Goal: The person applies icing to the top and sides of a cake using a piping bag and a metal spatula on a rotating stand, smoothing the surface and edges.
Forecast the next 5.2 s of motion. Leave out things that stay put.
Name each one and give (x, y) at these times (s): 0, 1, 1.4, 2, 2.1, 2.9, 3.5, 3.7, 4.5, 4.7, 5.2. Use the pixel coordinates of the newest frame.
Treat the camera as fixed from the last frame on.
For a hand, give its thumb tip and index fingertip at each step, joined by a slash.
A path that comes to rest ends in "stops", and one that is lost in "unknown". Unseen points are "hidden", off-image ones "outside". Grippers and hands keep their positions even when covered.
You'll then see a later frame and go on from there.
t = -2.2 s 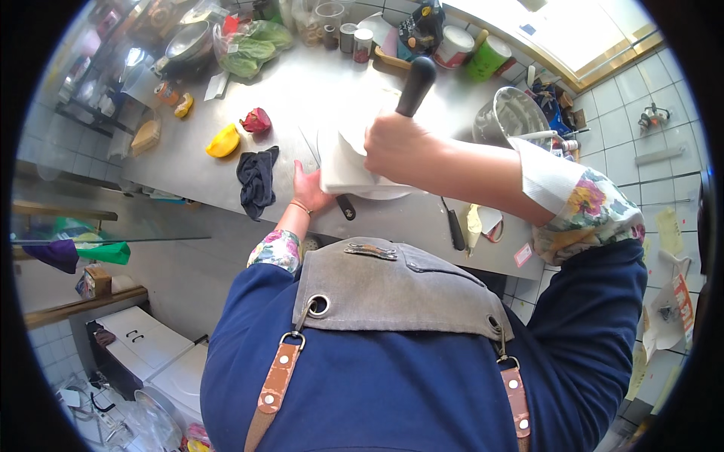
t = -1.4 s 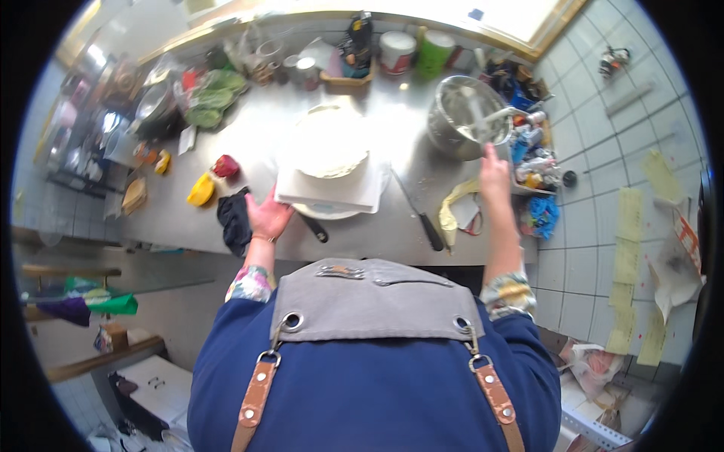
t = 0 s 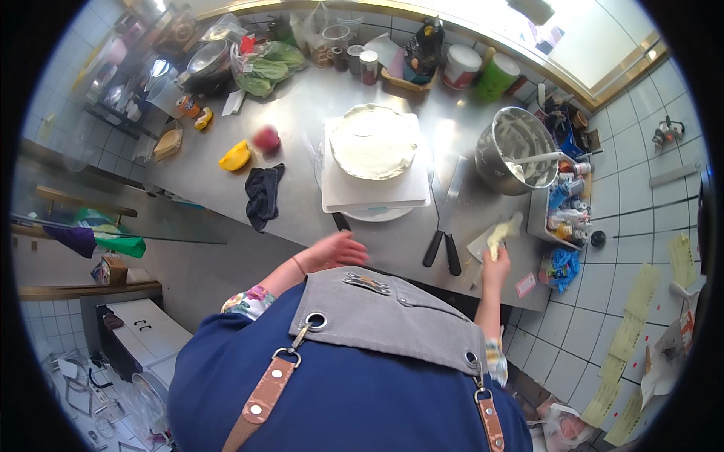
piping bag of icing: (499, 235) (513, 280) (479, 255) (507, 246) (509, 218) (469, 177) (492, 176) (494, 177) (493, 104) (488, 93) (465, 87)
left hand: (350, 229)/(365, 248) (530, 279)/(530, 273) (535, 300)/(515, 304) (414, 272)/(423, 261) (345, 227)/(347, 226) (340, 207)/(344, 208) (337, 206)/(340, 206) (335, 205)/(339, 205) (331, 202)/(334, 201) (325, 197)/(329, 197) (322, 194)/(326, 193)
right hand: (485, 249)/(493, 246) (519, 249)/(527, 237) (524, 226)/(520, 218) (523, 180)/(504, 191) (503, 171)/(479, 189) (448, 149)/(428, 169) (472, 145)/(454, 164) (474, 145)/(456, 163) (441, 100)/(436, 117) (445, 91)/(439, 107) (412, 94)/(408, 114)

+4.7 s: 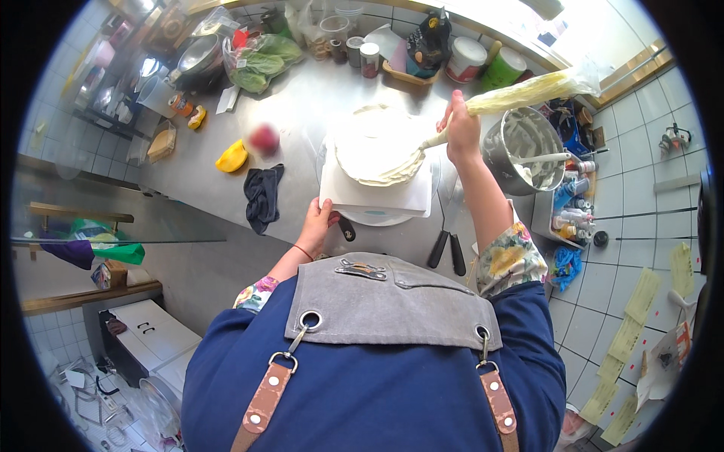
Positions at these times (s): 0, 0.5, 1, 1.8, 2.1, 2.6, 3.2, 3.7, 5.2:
long metal spatula with black handle: (455, 226) (455, 226) (455, 226) (455, 226) (455, 226) (455, 226) (455, 226) (455, 226) (457, 205)
piping bag of icing: (503, 99) (480, 93) (512, 128) (521, 147) (516, 140) (504, 121) (451, 92) (414, 64) (498, 244)
left hand: (328, 199)/(332, 198) (325, 196)/(329, 194) (322, 192)/(327, 191) (312, 177)/(320, 177) (323, 192)/(335, 193) (322, 186)/(332, 187) (327, 187)/(338, 188) (333, 187)/(344, 189) (347, 218)/(354, 216)
right hand: (455, 92)/(450, 109) (422, 96)/(417, 116) (462, 103)/(457, 131) (479, 113)/(471, 137) (467, 118)/(461, 136) (441, 106)/(439, 129) (380, 87)/(384, 114) (364, 70)/(368, 91) (448, 215)/(461, 202)

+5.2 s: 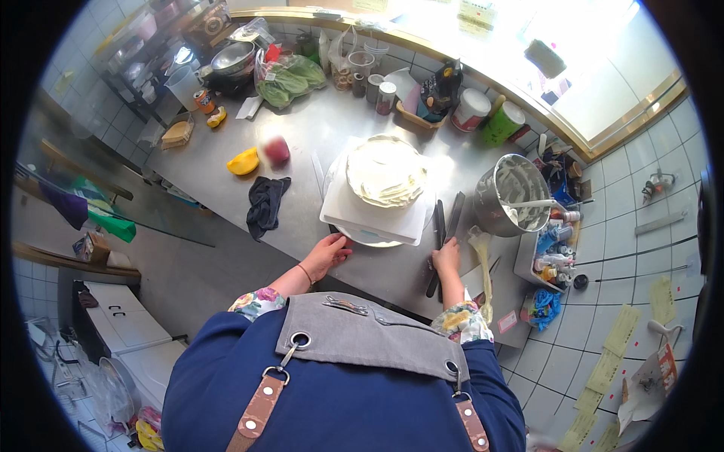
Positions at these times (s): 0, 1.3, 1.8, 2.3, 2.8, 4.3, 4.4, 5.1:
long metal spatula with black handle: (447, 241) (459, 235) (430, 231) (424, 226) (435, 212) (509, 214) (511, 215) (474, 219)
left hand: (344, 237)/(349, 237) (339, 165)/(339, 173) (331, 254)/(336, 251) (332, 253)/(338, 252) (319, 221)/(353, 225) (342, 229)/(373, 241) stops
right hand: (437, 251)/(450, 241) (461, 266)/(467, 249) (437, 257)/(440, 243) (432, 251)/(434, 238) (444, 234)/(444, 222) (497, 230)/(510, 219) (498, 230)/(512, 219) (489, 260)/(483, 230)

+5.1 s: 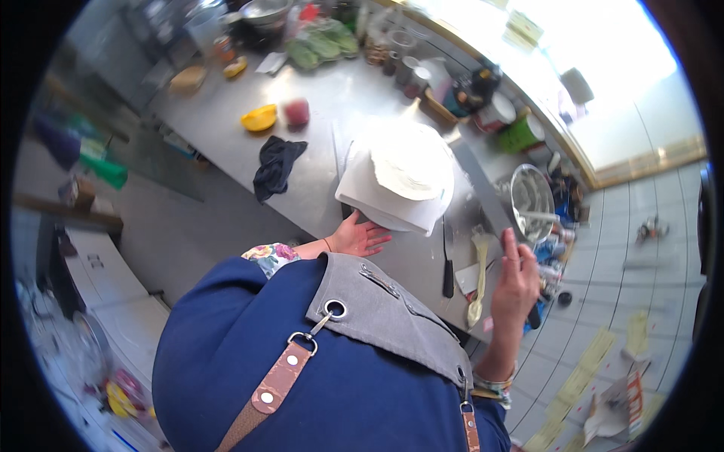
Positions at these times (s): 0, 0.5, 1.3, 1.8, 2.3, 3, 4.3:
long metal spatula with black handle: (498, 220) (402, 146) (423, 149) (419, 146) (418, 134) (436, 153) (471, 281)
white iced cake on a rotating stand: (409, 165) (407, 170) (412, 168) (403, 182) (400, 177) (401, 178) (408, 168)
left hand: (359, 205)/(387, 221) (333, 199)/(365, 203) (334, 180)/(372, 193) (314, 169)/(357, 176) (315, 166)/(357, 176) (307, 156)/(348, 163) (324, 187)/(364, 196)
right hand: (506, 261)/(508, 233) (401, 160)/(404, 150) (417, 162)/(421, 162) (408, 170)/(412, 172) (405, 166)/(409, 166) (422, 183)/(426, 185) (462, 308)/(476, 291)

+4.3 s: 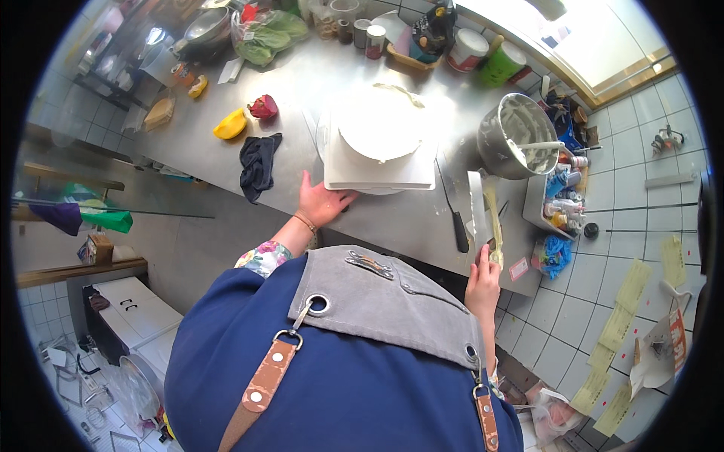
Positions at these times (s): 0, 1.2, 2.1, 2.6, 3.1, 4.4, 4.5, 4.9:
long metal spatula with black handle: (480, 232) (458, 135) (473, 155) (498, 189) (512, 170) (439, 131) (434, 137) (409, 179)
right hand: (476, 263)/(487, 242) (461, 158)/(466, 146) (473, 181)/(480, 165) (485, 211)/(504, 195) (515, 180)/(505, 178) (446, 150)/(448, 140) (443, 153)/(444, 143) (435, 191)/(432, 178)

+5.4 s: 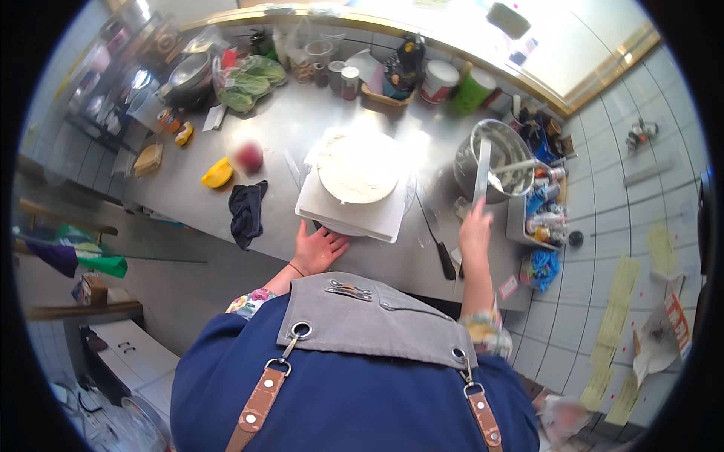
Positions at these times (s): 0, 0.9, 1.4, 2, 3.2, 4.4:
long metal spatula with black handle: (480, 192) (410, 161) (390, 192) (486, 171) (424, 191) (422, 179)
left hand: (303, 218)/(338, 221) (289, 224)/(321, 217) (284, 215)/(314, 207) (299, 214)/(335, 215) (280, 207)/(312, 200) (279, 203)/(312, 197)
right hand: (468, 217)/(483, 200) (420, 177)/(422, 168) (402, 207)/(401, 197) (474, 193)/(490, 179) (434, 190)/(426, 197) (430, 185)/(425, 185)

